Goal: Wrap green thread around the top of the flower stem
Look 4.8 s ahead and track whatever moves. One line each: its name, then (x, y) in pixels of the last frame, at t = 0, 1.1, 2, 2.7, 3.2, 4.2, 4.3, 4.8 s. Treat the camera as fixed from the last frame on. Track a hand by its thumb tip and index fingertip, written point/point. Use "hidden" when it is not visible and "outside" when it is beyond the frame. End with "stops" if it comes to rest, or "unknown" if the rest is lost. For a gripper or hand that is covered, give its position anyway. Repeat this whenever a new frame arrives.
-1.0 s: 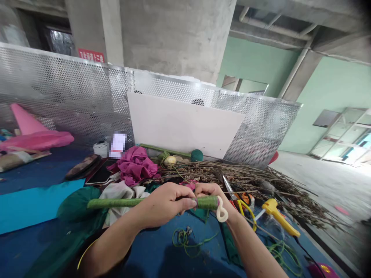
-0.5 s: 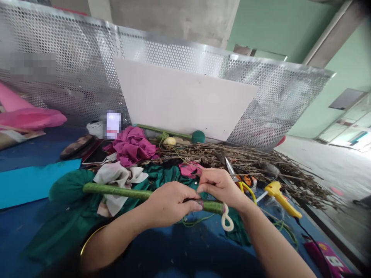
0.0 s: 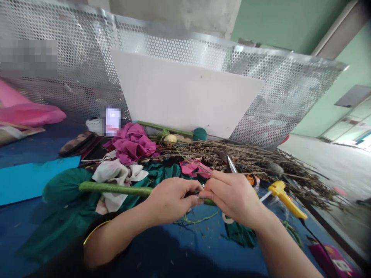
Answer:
green-wrapped flower stem with fabric bud and white loop: (131, 191) (115, 187) (124, 177) (124, 176) (125, 183) (127, 189) (126, 189) (119, 187)
green thread: (191, 222) (177, 224) (179, 224) (180, 223) (183, 221) (190, 216) (191, 216) (185, 223)
left hand: (199, 201)/(200, 204) (190, 179)/(192, 174) (189, 175)/(192, 170) (189, 172)/(191, 169) (193, 187)/(190, 192) (195, 198)/(194, 201) (195, 196)/(198, 195) (193, 182)/(200, 177)
right hand: (202, 190)/(212, 199) (202, 193)/(196, 199) (202, 187)/(197, 188) (199, 183)/(193, 192) (199, 180)/(198, 186) (202, 190)/(211, 199) (203, 190)/(211, 197) (205, 194)/(207, 204)

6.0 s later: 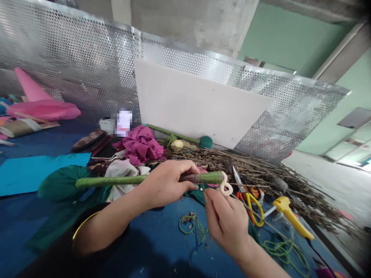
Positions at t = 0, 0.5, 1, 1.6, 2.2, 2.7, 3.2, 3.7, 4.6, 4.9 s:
green-wrapped flower stem with fabric bud and white loop: (131, 180) (131, 180) (135, 184) (140, 187) (137, 187) (131, 188) (131, 186) (130, 183) (133, 185) (137, 186)
green thread: (194, 228) (192, 231) (199, 227) (195, 218) (217, 226) (214, 233) (213, 233) (208, 233) (213, 231) (214, 230)
left hand: (194, 187)/(198, 180) (193, 188)/(196, 181) (202, 189)/(199, 196) (202, 200)/(201, 208) (201, 191)/(204, 192) (202, 183)/(204, 181) (201, 183)/(204, 181) (199, 179)/(203, 176) (201, 188)/(201, 189) (203, 194)/(202, 197)
right hand: (209, 198)/(202, 197) (203, 189)/(198, 195) (203, 190)/(204, 195) (207, 185)/(206, 191) (215, 189)/(214, 196) (213, 199)/(213, 209) (215, 201)/(211, 211) (207, 199)/(200, 206) (202, 190)/(200, 198) (206, 195)/(203, 203)

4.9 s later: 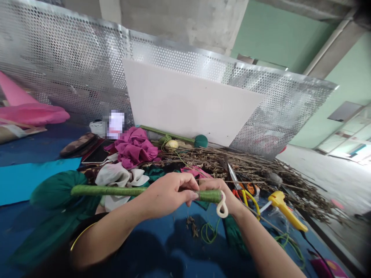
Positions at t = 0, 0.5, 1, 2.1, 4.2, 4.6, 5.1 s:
green-wrapped flower stem with fabric bud and white loop: (128, 191) (133, 196) (132, 193) (119, 193) (122, 194) (125, 184) (125, 182)
green thread: (209, 232) (209, 229) (208, 230) (202, 226) hidden (197, 230) (193, 228)
left hand: (197, 195)/(197, 198) (198, 209)/(197, 202) (195, 205)/(194, 208) (194, 186)/(198, 186) (191, 199)/(192, 189) (190, 190)/(196, 186) (190, 186)/(195, 183)
right hand: (200, 196)/(198, 204) (199, 196)/(196, 201) (207, 190)/(209, 204) (207, 194)/(203, 205) (197, 191)/(194, 191) (196, 189)/(190, 192) (197, 195)/(190, 203)

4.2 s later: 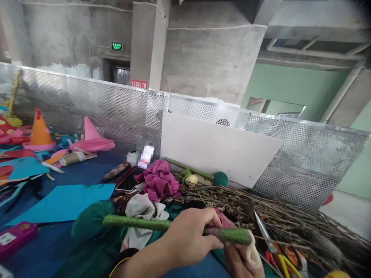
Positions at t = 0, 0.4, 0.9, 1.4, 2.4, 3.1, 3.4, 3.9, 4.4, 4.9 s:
green-wrapped flower stem with fabric bud and white loop: (155, 225) (159, 215) (161, 213) (162, 214) (161, 214) (160, 214) (160, 214) (161, 215) (165, 219) (165, 223)
left hand: (220, 247)/(220, 234) (218, 234)/(224, 231) (218, 229)/(223, 227) (219, 230)/(221, 229) (221, 231)/(231, 221) (221, 230)/(229, 222) (220, 229)/(228, 221) (222, 235)/(226, 233) (222, 247)/(226, 244) (224, 255)/(224, 256)
right hand: (224, 237)/(220, 237) (224, 235)/(218, 237) (226, 243)/(218, 253) (227, 247)/(218, 257) (237, 250)/(229, 258) (240, 249)/(230, 256) (232, 254)/(225, 257) (227, 235)/(227, 248) (229, 243)/(227, 255) (226, 232)/(236, 246)

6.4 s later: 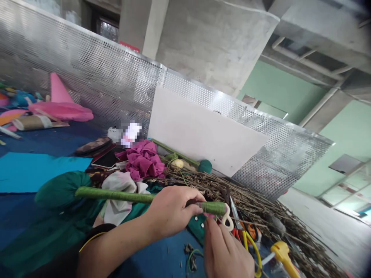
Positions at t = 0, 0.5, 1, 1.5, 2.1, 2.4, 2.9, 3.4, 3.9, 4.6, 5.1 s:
green-wrapped flower stem with fabric bud and white loop: (131, 197) (134, 197) (135, 197) (136, 196) (136, 201) (137, 202) (138, 207) (137, 203) (131, 201) (133, 200) (134, 198)
green thread: (195, 259) (193, 261) (194, 268) (194, 268) (202, 262) (202, 260) (201, 261) (206, 251) (202, 257) (201, 258) (198, 259)
left hand: (200, 211)/(206, 207) (200, 213)/(205, 218) (195, 217)/(202, 213) (196, 218)/(204, 215) (199, 222)/(201, 225) (200, 227)/(201, 227) (199, 239)/(200, 235) (203, 222)/(209, 223) (202, 207)/(210, 202) (202, 208)/(207, 204) (203, 205)/(207, 205)
right hand: (209, 232)/(204, 221) (203, 218)/(196, 229) (202, 220)/(197, 233) (202, 223)/(196, 237) (202, 222)/(203, 226) (204, 215)/(203, 222) (204, 221)/(202, 226) (216, 221)/(215, 227) (211, 225)/(205, 231) (224, 228)/(213, 227) (213, 229)/(202, 231)

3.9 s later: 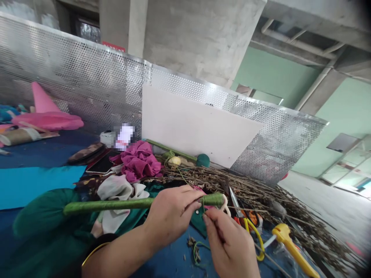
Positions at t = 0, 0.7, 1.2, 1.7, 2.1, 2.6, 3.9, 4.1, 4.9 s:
green-wrapped flower stem with fabric bud and white loop: (125, 204) (126, 203) (126, 201) (132, 203) (133, 205) (136, 210) (125, 207) stops
left hand: (198, 202)/(207, 196) (198, 202)/(203, 198) (197, 200)/(203, 199) (199, 210)/(207, 210) (200, 216)/(202, 216) (200, 232)/(200, 224) (199, 206)/(208, 200) (197, 203)/(206, 197) (196, 202)/(203, 198)
right hand: (207, 218)/(202, 224) (220, 220)/(210, 219) (210, 221)/(200, 224) unknown

